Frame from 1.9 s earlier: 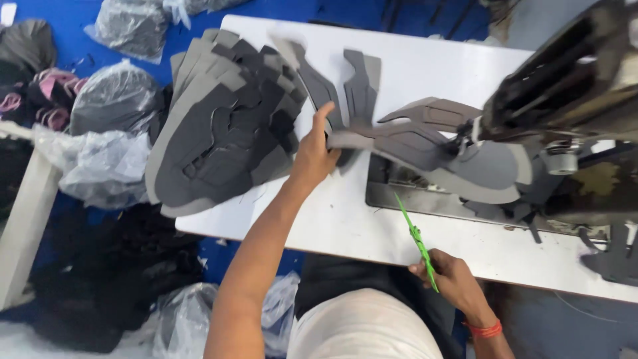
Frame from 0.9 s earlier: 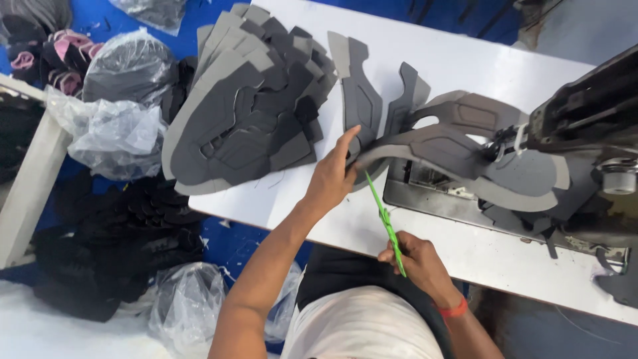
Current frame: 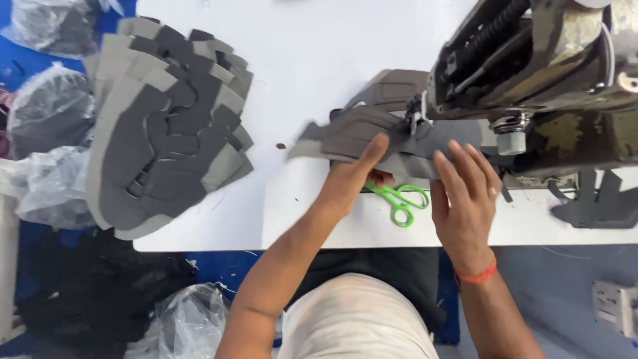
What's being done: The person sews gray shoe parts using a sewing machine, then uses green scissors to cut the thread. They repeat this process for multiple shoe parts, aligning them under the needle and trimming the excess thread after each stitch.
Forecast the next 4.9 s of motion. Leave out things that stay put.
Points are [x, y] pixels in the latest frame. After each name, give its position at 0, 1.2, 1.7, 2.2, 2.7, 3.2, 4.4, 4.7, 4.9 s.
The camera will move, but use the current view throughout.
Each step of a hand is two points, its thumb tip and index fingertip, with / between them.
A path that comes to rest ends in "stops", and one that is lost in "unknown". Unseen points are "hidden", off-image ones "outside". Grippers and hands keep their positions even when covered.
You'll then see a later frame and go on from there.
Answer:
gray shoe upper: [399, 140] [353, 106] [382, 107] [382, 107] [382, 107] [392, 95] [393, 133] stops
gray shoe upper: [159, 160] [159, 160] [159, 160] [159, 160] [159, 160] [159, 160] [159, 194] [358, 212] [407, 216]
small dark shoe patch: hidden hidden hidden hidden hidden [413, 235] [326, 223] [372, 198] [456, 235]
left hand: [379, 142]/[388, 151] [377, 116]/[383, 129] [385, 222]/[376, 222] [384, 228]/[377, 229] [385, 231]/[375, 232] [341, 139]/[353, 160] [138, 196]/[120, 180] [291, 218]/[291, 197] [346, 220]/[347, 201]
right hand: [434, 177]/[441, 158] [441, 137]/[443, 112] [539, 15]/[542, 9] unknown

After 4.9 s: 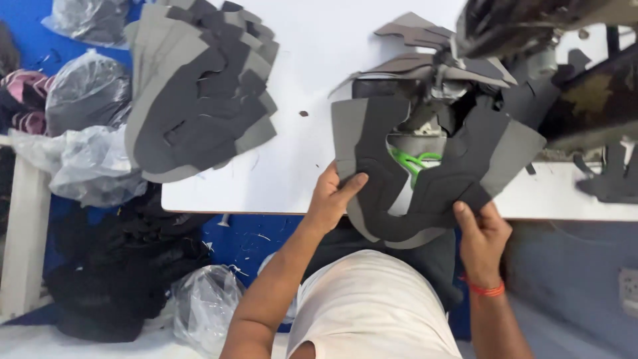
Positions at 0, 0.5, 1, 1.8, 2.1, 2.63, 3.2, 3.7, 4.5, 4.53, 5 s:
gray shoe upper: [424, 179] [406, 176] [406, 175] [404, 178] [403, 185] [398, 183] [398, 182] [401, 179] [431, 176] stops
small dark shoe patch: [474, 196] [405, 188] [381, 180] [380, 182] [379, 186] [373, 189] [373, 189] [374, 186] [384, 165] stops
left hand: [362, 177]/[364, 161] [375, 176]/[379, 168] [375, 185]/[372, 175] [375, 192]/[372, 178] [369, 194]/[371, 182] [371, 196]/[367, 180] [373, 202]/[366, 181] [383, 216]/[382, 208] [402, 196]/[397, 185] [402, 197]/[396, 186] [400, 201]/[398, 191]
right hand: [458, 204]/[458, 193] [429, 213]/[431, 196] [391, 211]/[387, 195] [392, 211]/[387, 197] [415, 206]/[408, 190] [394, 216]/[396, 198] [393, 218]/[396, 198] [396, 218]/[400, 196] [456, 216]/[461, 196] stops

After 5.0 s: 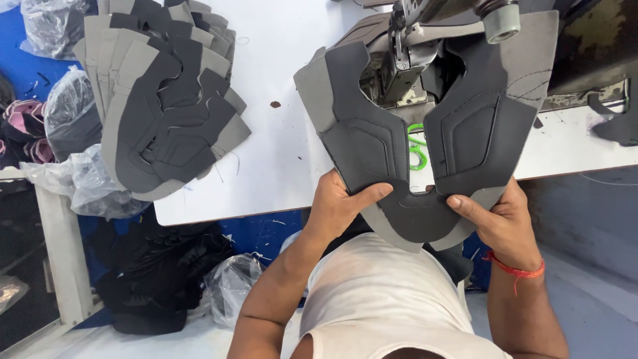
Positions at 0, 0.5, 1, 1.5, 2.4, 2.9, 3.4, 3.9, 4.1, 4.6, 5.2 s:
gray shoe upper: [424, 155] [423, 153] [423, 152] [422, 154] [406, 166] [422, 164] [420, 167] [418, 168] [423, 167] [417, 160] [422, 129]
small dark shoe patch: [364, 155] [365, 155] [365, 154] [366, 156] [394, 177] [412, 173] [410, 176] [408, 178] [409, 179] [412, 163] [419, 125]
left hand: [388, 190]/[385, 177] [389, 189]/[385, 176] [388, 188]/[383, 176] [389, 190]/[384, 179] [396, 215]/[394, 197] [399, 191]/[382, 155] [389, 179]/[379, 174] [380, 157]/[361, 170] [383, 156]/[363, 169] [385, 139]/[367, 151] [390, 90]/[384, 99]
right hand: [453, 199]/[457, 172] [452, 198]/[456, 173] [451, 197]/[455, 174] [450, 196]/[463, 163] [422, 212]/[422, 193] [432, 215]/[439, 199] [429, 215]/[437, 198] [429, 217]/[446, 185] [428, 219]/[448, 182] [433, 209]/[449, 168] [439, 167]/[459, 119]

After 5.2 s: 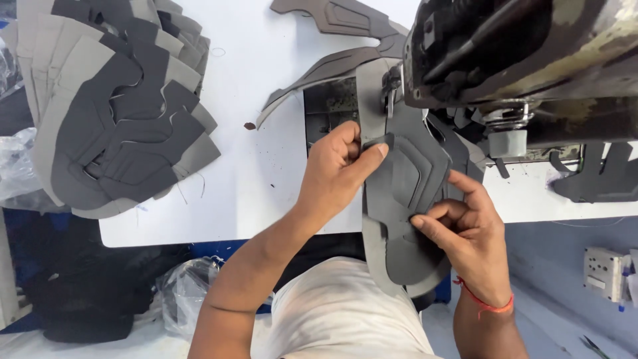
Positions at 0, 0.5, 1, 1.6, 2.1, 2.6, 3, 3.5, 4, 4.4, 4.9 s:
gray shoe upper: [409, 184] [408, 171] [407, 160] [409, 150] [371, 145] [369, 145] [368, 150] [364, 137] [371, 140] [390, 138] [390, 137]
small dark shoe patch: [407, 179] [404, 156] [402, 139] [396, 115] [396, 126] [401, 121] [391, 125] hidden hidden hidden hidden
left hand: [382, 147]/[375, 154] [380, 126]/[370, 119] [378, 173]/[363, 122] [379, 137]/[363, 95] [376, 104]/[408, 74] [377, 141]/[387, 76] [374, 145]/[386, 74] [370, 114]/[388, 49] [374, 110]/[384, 44] [376, 109]/[376, 60] [369, 100]/[373, 78]
right hand: [421, 220]/[443, 174] [421, 192]/[443, 144] [422, 178]/[437, 144] [420, 149]/[427, 157] [389, 145]/[410, 129] [408, 136]/[426, 119] [423, 125]/[425, 123] [419, 171]/[417, 164] [428, 177]/[387, 197] [427, 160]/[422, 150] [434, 153]/[428, 145]

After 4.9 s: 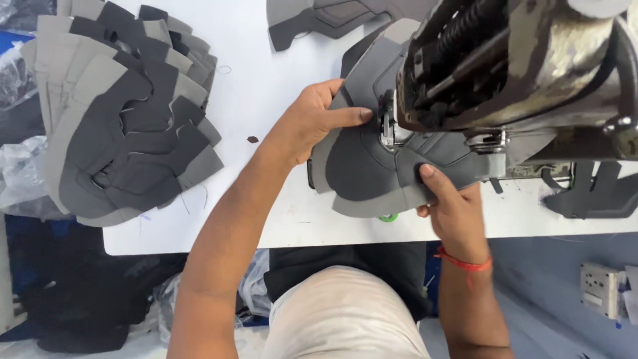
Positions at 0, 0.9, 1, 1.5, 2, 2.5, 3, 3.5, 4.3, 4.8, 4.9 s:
green scissors: [388, 217] [388, 217] [388, 217] [388, 217] [388, 217] [356, 222] outside [239, 298] [294, 256] [310, 260] [330, 235]
gray shoe upper: [344, 20] [344, 20] [344, 20] [344, 20] [344, 20] [195, 108] [169, 216] [196, 248] [210, 267] [140, 304] [54, 340]
gray shoe upper: [389, 150] [387, 142] [388, 138] [382, 129] stops
small dark shoe patch: hidden [347, 92] [345, 89] [339, 91] [340, 170] stops
left hand: [369, 115]/[373, 93] [373, 135]/[354, 103] [375, 132]/[353, 105] [374, 132]/[348, 103] [295, 102]/[275, 83] [186, 86]/[167, 54] [200, 233]/[170, 207] [248, 262]/[243, 250] [240, 260]/[236, 229] [182, 268]/[169, 234] [136, 276]/[113, 237]
right hand: [431, 166]/[425, 158] [416, 167]/[448, 133] [418, 163]/[444, 132] [424, 151]/[443, 123] [433, 179]/[427, 166] [388, 230]/[397, 225] [320, 329]/[320, 292] [277, 296]/[305, 226] [339, 291]/[327, 260] [335, 294]/[334, 264] [339, 268]/[358, 244]

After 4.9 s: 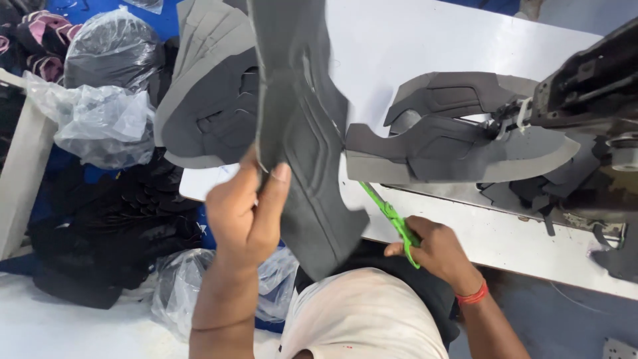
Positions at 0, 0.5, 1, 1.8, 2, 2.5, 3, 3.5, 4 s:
green scissors: [392, 216] [418, 211] stops
gray shoe upper: [467, 135] [467, 135] [452, 134] [442, 128] [435, 122] [442, 123] [447, 103] stops
gray shoe upper: [214, 110] [214, 110] [214, 110] [214, 110] [214, 110] [214, 110] [214, 110] [232, 109] [258, 136]
small dark shoe patch: [437, 148] [437, 148] [424, 129] [428, 126] [425, 120] [432, 133] hidden hidden hidden
small dark shoe patch: hidden hidden hidden hidden hidden hidden [559, 174] [449, 248] [370, 247]
left hand: [285, 162]/[279, 126] [440, 208]/[423, 203] [459, 159]/[461, 168] [459, 145]/[459, 157] [462, 136]/[463, 150] [435, 158]/[429, 179] [217, 106]/[211, 100] [211, 116]/[174, 83] [245, 145]/[226, 132]
right hand: [387, 253]/[404, 240] [496, 214]/[516, 201] [485, 186]/[503, 163] [505, 168]/[504, 160] [508, 159]/[506, 166] [537, 177]/[555, 174] [553, 195]/[562, 184] [469, 268]/[471, 257] [397, 278]/[389, 266]

